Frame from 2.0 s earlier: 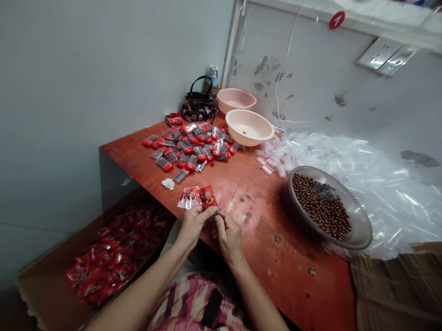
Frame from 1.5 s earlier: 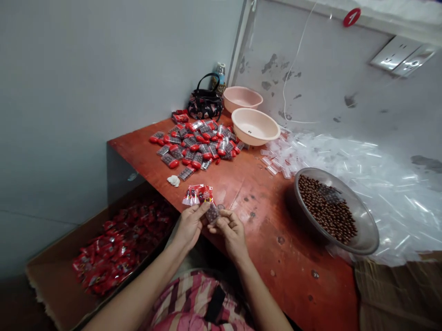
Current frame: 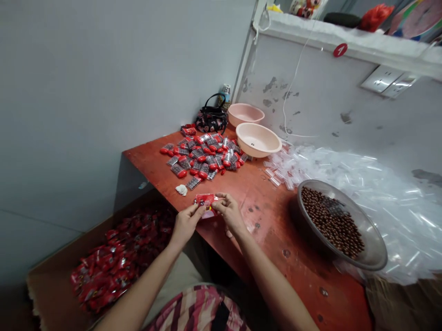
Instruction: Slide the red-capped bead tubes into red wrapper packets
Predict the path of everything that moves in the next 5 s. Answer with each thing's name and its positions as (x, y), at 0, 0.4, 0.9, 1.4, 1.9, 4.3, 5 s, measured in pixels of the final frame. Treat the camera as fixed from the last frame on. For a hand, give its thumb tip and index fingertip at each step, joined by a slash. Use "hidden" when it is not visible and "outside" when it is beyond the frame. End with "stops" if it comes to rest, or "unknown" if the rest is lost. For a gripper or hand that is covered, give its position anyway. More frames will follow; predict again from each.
red wrapper packet: (207, 204) (195, 205) (182, 197) (200, 195) (207, 197) hidden (219, 202)
red-capped bead tube: hidden hidden (210, 189) (212, 209) (216, 213) (222, 222) (222, 220)
left hand: (207, 211)/(206, 208) (197, 210)/(196, 214) (184, 199)/(185, 200) (203, 200)/(204, 199) (214, 207)/(213, 207) unknown
right hand: (214, 203)/(216, 197) (210, 174)/(202, 168) (211, 193)/(208, 192) (214, 215)/(210, 214) (217, 219)/(214, 216) (226, 217)/(220, 227) (225, 225)/(219, 229)

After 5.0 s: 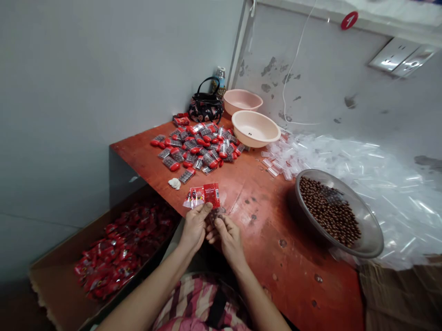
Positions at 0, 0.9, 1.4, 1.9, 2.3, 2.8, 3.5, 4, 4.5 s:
red wrapper packet: (212, 196) (217, 196) (216, 197) (210, 201) (211, 204) (198, 207) hidden hidden hidden
left hand: (210, 204)/(213, 211) (209, 209)/(211, 207) (208, 209)/(210, 211) (206, 210)/(208, 212) (213, 213)/(212, 222) (202, 216)/(201, 225) (195, 207)/(193, 194) (199, 203)/(203, 197) (199, 204)/(206, 196)
right hand: (218, 219)/(213, 223) (222, 217)/(217, 221) (221, 219)/(216, 223) (218, 220)/(212, 225) (216, 219)/(213, 224) (207, 217)/(209, 221) (209, 215)/(210, 220) (211, 203)/(209, 207) (202, 193)/(204, 189)

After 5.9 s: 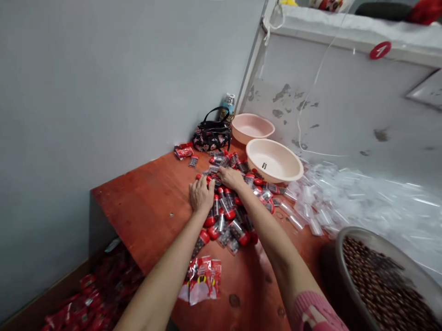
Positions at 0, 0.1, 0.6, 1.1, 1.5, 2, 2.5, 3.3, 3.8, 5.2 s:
red wrapper packet: hidden hidden (267, 187) outside outside outside outside outside (208, 322) outside
red-capped bead tube: hidden hidden (220, 262) (220, 262) (220, 262) (220, 262) (220, 262) (214, 258) outside outside
pile of red-capped bead tubes: (229, 202) (236, 208) (256, 223) (262, 222) stops
stack of red wrapper packets: (202, 279) (202, 279) (202, 279) (211, 310) outside outside stops
left hand: (213, 181)/(207, 176) (221, 185)/(215, 179) (241, 199)/(234, 185) (217, 323)/(218, 300) outside/(233, 330) outside outside outside (205, 318)/(204, 312) outside
right hand: (217, 173)/(219, 172) (226, 177)/(227, 176) (270, 190)/(264, 186) outside outside outside outside (213, 268)/(218, 260) outside outside

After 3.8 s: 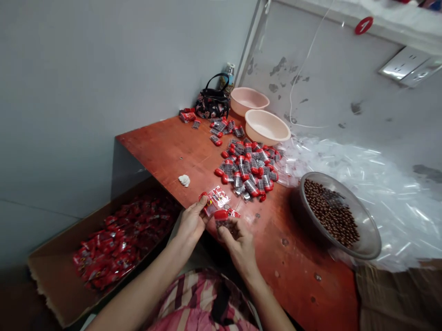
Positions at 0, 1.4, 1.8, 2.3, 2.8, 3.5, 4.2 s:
red wrapper packet: (209, 204) (226, 208) (228, 204) (230, 204) (226, 200) (228, 211) hidden
left hand: (208, 198)/(207, 199) (233, 215)/(236, 211) (234, 215)/(235, 217) (235, 215)/(236, 220) (234, 211)/(235, 211) (234, 221)/(235, 225) (180, 204)/(178, 191)
right hand: (224, 229)/(223, 222) (233, 230)/(239, 229) (235, 227)/(240, 227) (237, 226)/(241, 226) (237, 228)/(238, 222) (236, 226)/(238, 226) (223, 233)/(224, 212)

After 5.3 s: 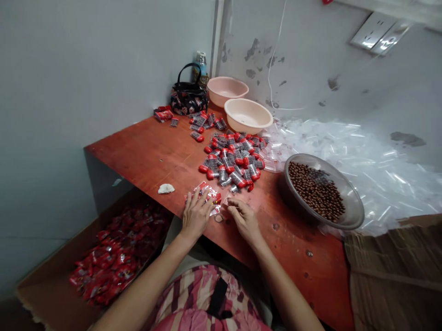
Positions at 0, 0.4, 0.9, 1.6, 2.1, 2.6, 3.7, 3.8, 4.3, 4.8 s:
red wrapper packet: (213, 204) (217, 199) (202, 200) (201, 196) (207, 195) (219, 193) (213, 191) (210, 192) (184, 204) hidden
red-capped bead tube: hidden hidden hidden (237, 183) (223, 207) (225, 211) (222, 211) (222, 210) hidden hidden
left hand: (214, 207)/(218, 198) (217, 207)/(215, 199) (205, 203)/(204, 206) (202, 197)/(202, 196) (211, 194)/(211, 194) (222, 199)/(221, 202) (218, 201)/(220, 203) (220, 205)/(222, 208) (188, 216)/(191, 216) (216, 216)/(216, 201)
right hand: (230, 207)/(226, 202) (225, 200)/(228, 191) (234, 192)/(235, 186) (241, 184)/(236, 179) (227, 216)/(223, 214) (227, 217)/(224, 216) (231, 215)/(228, 210) (229, 216)/(228, 213) (215, 218)/(219, 216) (230, 211)/(228, 216)

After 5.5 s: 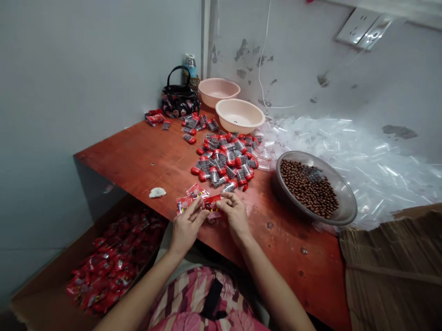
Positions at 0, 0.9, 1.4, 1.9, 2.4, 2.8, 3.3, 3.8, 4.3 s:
red wrapper packet: (212, 205) (197, 205) (198, 197) (204, 198) (206, 198) (207, 197) (205, 198) (190, 210) hidden
red-capped bead tube: (231, 186) (222, 205) (212, 216) (214, 214) (214, 219) (213, 217) (208, 218) hidden hidden
left hand: (209, 214)/(208, 204) (191, 201)/(190, 199) (202, 199)/(202, 201) (210, 207)/(212, 208) (211, 207)/(213, 213) (212, 208)/(213, 214) (208, 207)/(212, 214) (198, 223)/(202, 227) (173, 228)/(170, 216)
right hand: (218, 202)/(221, 196) (221, 209)/(224, 207) (210, 223)/(215, 219) (214, 221)/(216, 217) (215, 217)/(217, 216) (216, 216)/(216, 214) (214, 221)/(214, 218) (199, 220)/(208, 222) (209, 211)/(211, 220)

